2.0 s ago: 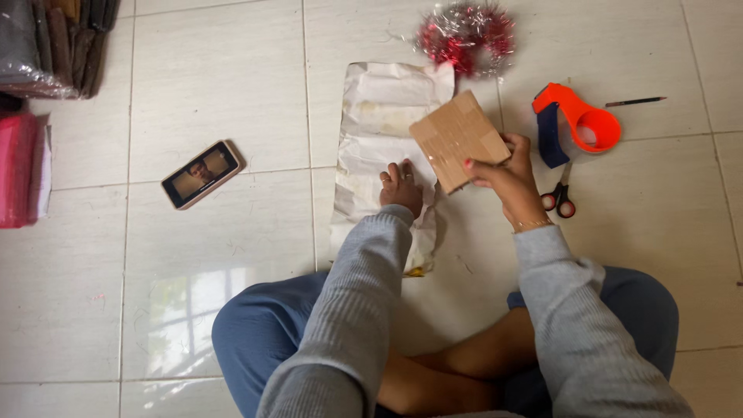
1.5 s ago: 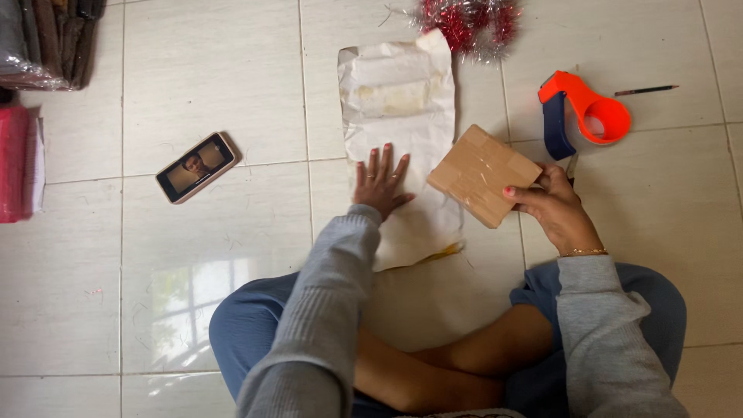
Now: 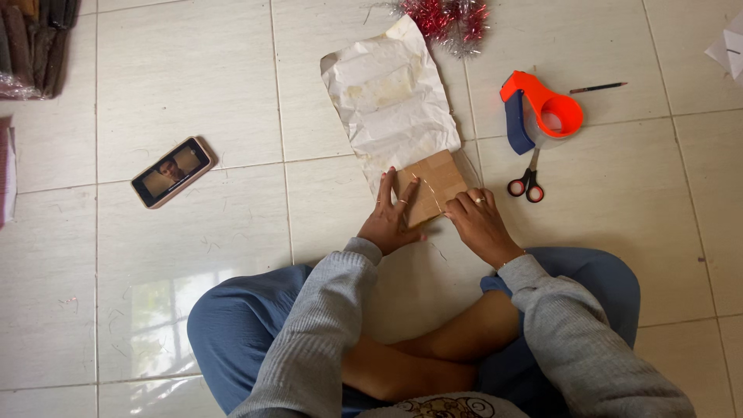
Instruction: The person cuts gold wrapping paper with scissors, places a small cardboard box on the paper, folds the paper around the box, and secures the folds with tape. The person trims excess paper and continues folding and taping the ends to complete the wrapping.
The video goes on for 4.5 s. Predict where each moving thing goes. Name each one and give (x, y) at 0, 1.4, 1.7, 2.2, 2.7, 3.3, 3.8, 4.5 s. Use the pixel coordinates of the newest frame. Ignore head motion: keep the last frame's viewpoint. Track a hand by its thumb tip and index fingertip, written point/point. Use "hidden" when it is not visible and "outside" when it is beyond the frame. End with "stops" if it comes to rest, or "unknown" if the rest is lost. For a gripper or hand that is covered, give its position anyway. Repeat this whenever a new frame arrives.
gold wrapping paper with white back: (392, 116) (422, 112) (430, 123) (431, 130) (431, 139) (430, 135) (426, 149) (399, 122)
left hand: (425, 243)/(416, 179) (397, 121)/(412, 135) (380, 129)/(383, 130) (399, 136)/(383, 126) (396, 135)/(370, 106) (413, 155)/(411, 125) (410, 161)/(389, 158) (397, 157)/(406, 128)
right hand: (447, 214)/(450, 210) (423, 175)/(413, 135) (418, 137)/(411, 116) (416, 137)/(415, 127) (413, 145)/(421, 144) (445, 81)/(452, 73) (409, 154)/(417, 149) (426, 145)/(419, 125)

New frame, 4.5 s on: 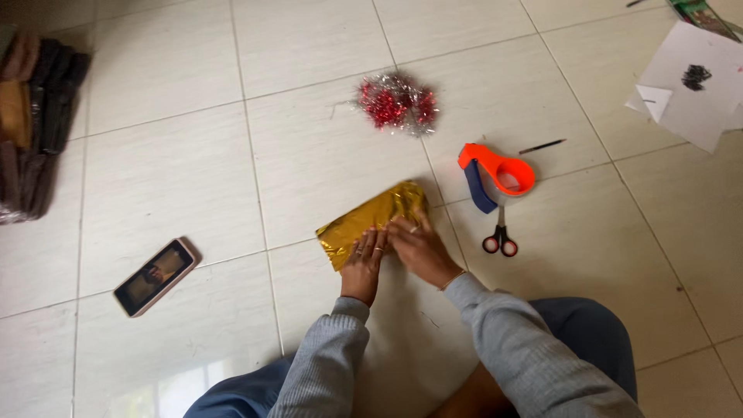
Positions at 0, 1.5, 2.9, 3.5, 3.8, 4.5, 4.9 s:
gold wrapping paper with white back: (374, 223) (341, 211) (341, 211) (341, 211) (341, 211) (353, 216) (351, 222)
orange and blue tape dispenser: (495, 174) (451, 257) (467, 204) stops
left hand: (377, 253)/(382, 226) (389, 222)/(387, 225) (368, 224)/(398, 227) (374, 229)/(354, 209) (370, 227)/(354, 209) (354, 225)/(352, 231) (362, 231)/(353, 228)
right hand: (403, 241)/(393, 225) (463, 269)/(469, 251) (405, 233)/(404, 230) (387, 261)/(387, 264) (366, 265)/(377, 256) (389, 254)/(366, 227) (388, 267)/(374, 234)

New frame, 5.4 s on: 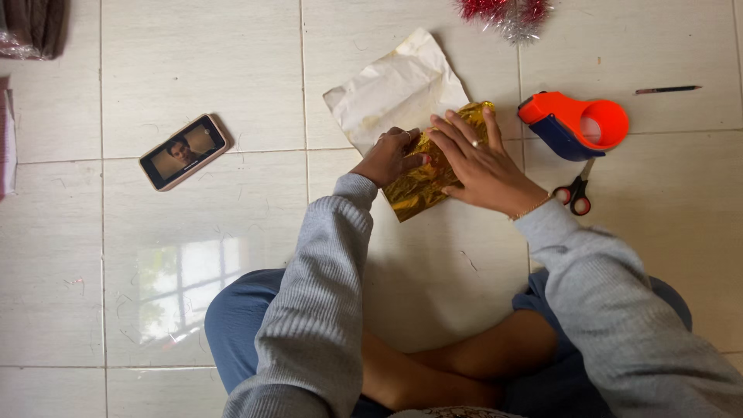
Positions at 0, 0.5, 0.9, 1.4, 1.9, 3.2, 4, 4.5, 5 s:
gold wrapping paper with white back: (412, 128) (432, 156) (430, 147) (430, 152) (430, 158) (434, 180) (426, 172) (427, 158) (430, 154)
left hand: (428, 160)/(419, 132) (408, 161)/(409, 132) (422, 145)/(409, 131) (421, 158)/(412, 136) (432, 173)/(421, 153) (422, 170)/(370, 139) (405, 203)/(408, 178) (421, 200)/(427, 187) (423, 199)/(428, 180)
right hand: (447, 192)/(435, 134) (448, 194)/(431, 159) (443, 181)/(426, 149) (440, 185)/(432, 162) (438, 108)/(422, 80) (441, 187)/(442, 179) (446, 207)/(441, 191) (465, 193)/(458, 177) (426, 223)/(426, 208)

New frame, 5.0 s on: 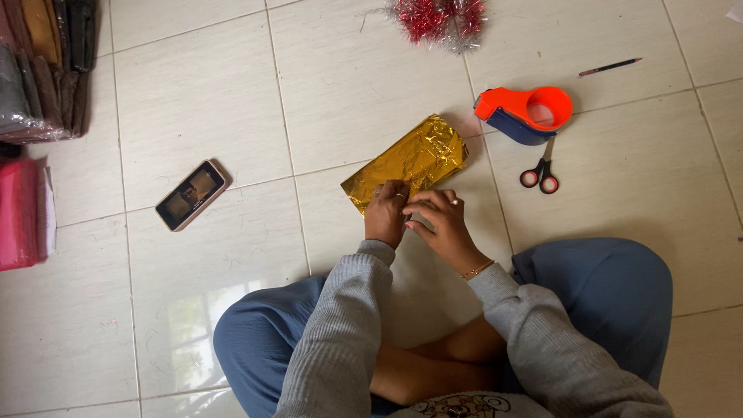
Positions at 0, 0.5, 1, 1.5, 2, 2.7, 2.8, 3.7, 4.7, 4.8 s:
gold wrapping paper with white back: (406, 164) (406, 161) (410, 161) (408, 162) (412, 183) (420, 191) (420, 185) (391, 182) (391, 188) (391, 188)
orange and blue tape dispenser: (524, 113) (524, 113) (524, 113) (524, 113) (524, 113) (524, 113) (524, 113) (529, 114) (468, 217) (464, 215)
left hand: (406, 205)/(408, 188) (404, 202)/(408, 193) (406, 201)/(412, 181) (404, 206)/(419, 183) (358, 182)/(352, 167) (383, 207)/(380, 209) (385, 204)/(376, 201) (382, 183)/(354, 171) (409, 171)/(412, 173) (410, 170)/(412, 172)
right hand: (407, 226)/(404, 213) (455, 199)/(456, 198) (432, 196)/(429, 195) (428, 195)/(427, 195) (443, 195)/(444, 195) (453, 183)/(448, 189) (451, 190)/(451, 182) (517, 141)/(540, 114) (482, 231)/(493, 205) (474, 232)/(493, 212)

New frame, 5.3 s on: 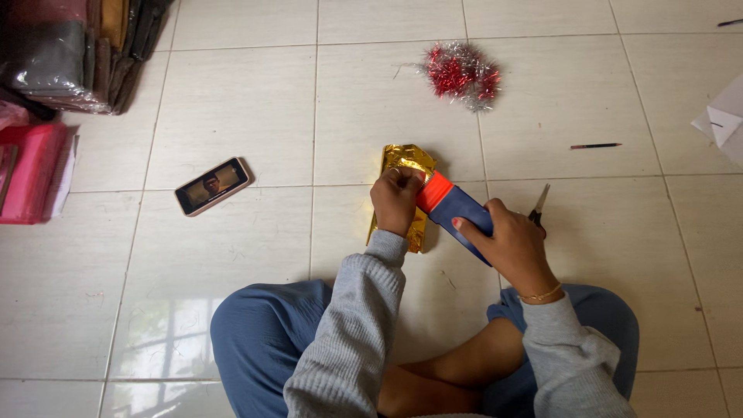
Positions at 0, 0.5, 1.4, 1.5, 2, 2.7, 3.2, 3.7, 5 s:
small cardboard box: hidden hidden hidden hidden hidden hidden hidden (410, 200) (424, 193)
gold wrapping paper with white back: (404, 197) (404, 197) (404, 197) (404, 197) (404, 197) (404, 197) (400, 196) (411, 186) (419, 197)
orange and blue tape dispenser: (459, 214) (458, 203) (505, 179) stops
left hand: (419, 174)/(415, 175) (419, 166)/(418, 165) (380, 134)/(421, 135) (379, 142)/(423, 146) (407, 162)/(434, 160) (417, 154)/(404, 130) (381, 217)/(368, 200) (365, 188)/(378, 182) (393, 187)/(392, 182)
right hand: (456, 223)/(487, 223) (451, 199)/(481, 209) (462, 154)/(447, 152) (449, 152)/(437, 153) (438, 171)/(443, 169) (403, 211)/(416, 208) (420, 224)/(426, 213) (453, 184)/(438, 193) (445, 188)/(448, 188)

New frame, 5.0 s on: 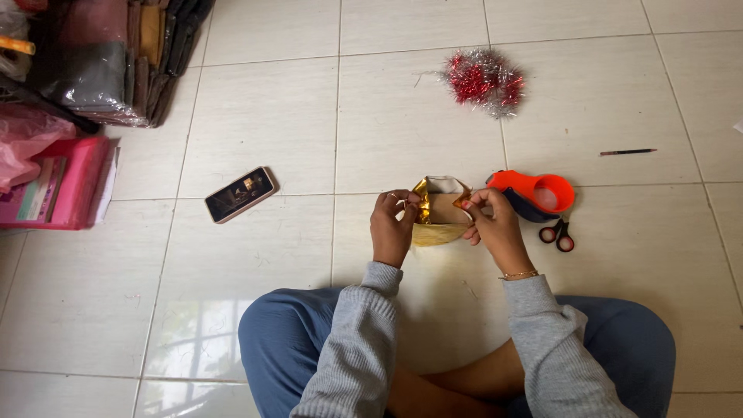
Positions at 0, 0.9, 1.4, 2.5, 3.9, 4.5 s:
gold wrapping paper with white back: (441, 214) (440, 209) (440, 210) (437, 217) (440, 225) (433, 230)
left hand: (414, 204)/(414, 199) (427, 206)/(422, 199) (425, 206)/(422, 200) (415, 199)/(415, 188) (437, 227)/(430, 216) (416, 212)/(414, 210)
right hand: (468, 204)/(470, 204) (466, 203)/(469, 199) (465, 206)/(468, 206) (459, 217)/(465, 189) (462, 221)/(458, 210) (448, 217)/(449, 213)

